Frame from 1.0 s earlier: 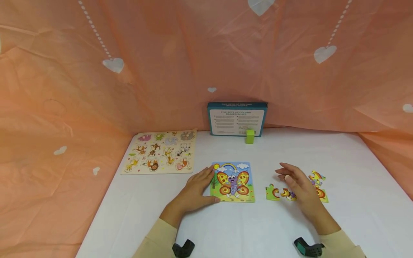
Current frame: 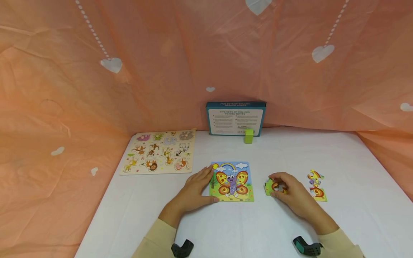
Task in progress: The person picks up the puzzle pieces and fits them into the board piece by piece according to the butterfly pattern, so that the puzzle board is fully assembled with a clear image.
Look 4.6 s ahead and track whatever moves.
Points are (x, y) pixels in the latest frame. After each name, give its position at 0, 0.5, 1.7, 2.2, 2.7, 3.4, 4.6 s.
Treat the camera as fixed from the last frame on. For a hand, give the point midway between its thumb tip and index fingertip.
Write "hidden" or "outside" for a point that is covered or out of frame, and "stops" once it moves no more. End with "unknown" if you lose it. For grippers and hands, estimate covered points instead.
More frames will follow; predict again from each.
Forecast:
green corner puzzle piece with orange wing: (271, 187) (261, 187) (222, 189) (220, 191) stops
right hand: (268, 185) (261, 185) (222, 185) (217, 186) (217, 186) (216, 187) (252, 183)

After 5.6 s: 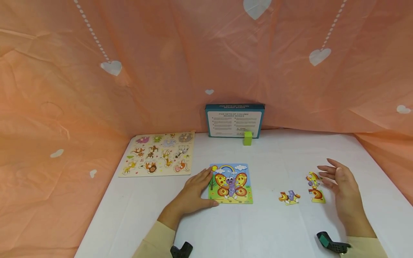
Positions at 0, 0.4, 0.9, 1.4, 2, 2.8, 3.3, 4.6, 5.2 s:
yellow spotted wing puzzle piece: (313, 180) (313, 180) (314, 178) (316, 177) (306, 173) (277, 179) (259, 181) (240, 179) (241, 180)
right hand: (327, 164) (314, 172) (313, 178) (315, 176) (305, 171) (275, 177) (256, 178) (240, 177) (242, 176)

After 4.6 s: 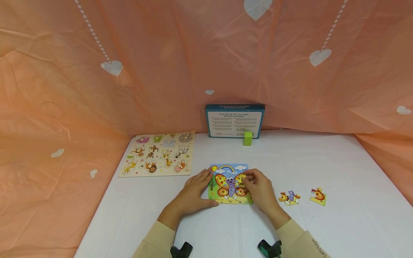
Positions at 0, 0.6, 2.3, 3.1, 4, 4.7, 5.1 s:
purple butterfly body puzzle piece: (290, 198) (290, 198) (290, 198) (290, 198) (290, 198) (287, 192) (269, 192)
right hand: (240, 178) (242, 177) (296, 172) (320, 172) (293, 199) (291, 190) (274, 190)

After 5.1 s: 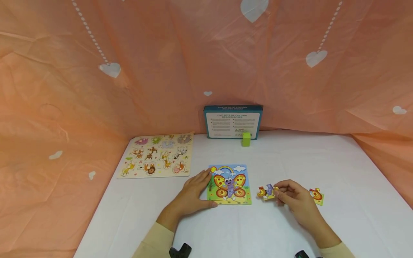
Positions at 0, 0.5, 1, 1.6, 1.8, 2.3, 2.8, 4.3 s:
purple butterfly body puzzle piece: (267, 192) (247, 195) (232, 191) (229, 192) stops
right hand: (272, 191) (251, 194) (235, 192) (230, 192) (232, 191) (235, 191) (252, 182) (318, 175)

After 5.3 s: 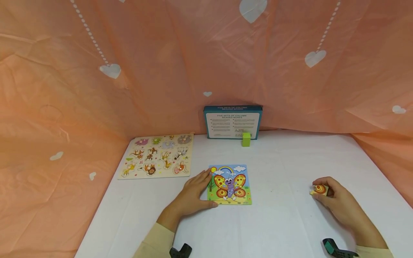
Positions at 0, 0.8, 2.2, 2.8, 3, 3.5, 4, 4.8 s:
yellow-green corner puzzle piece with orange wing: (319, 190) (293, 188) (241, 192) stops
right hand: (311, 189) (293, 184) (244, 192) (245, 190) (244, 191) (240, 194) (238, 202) (244, 198)

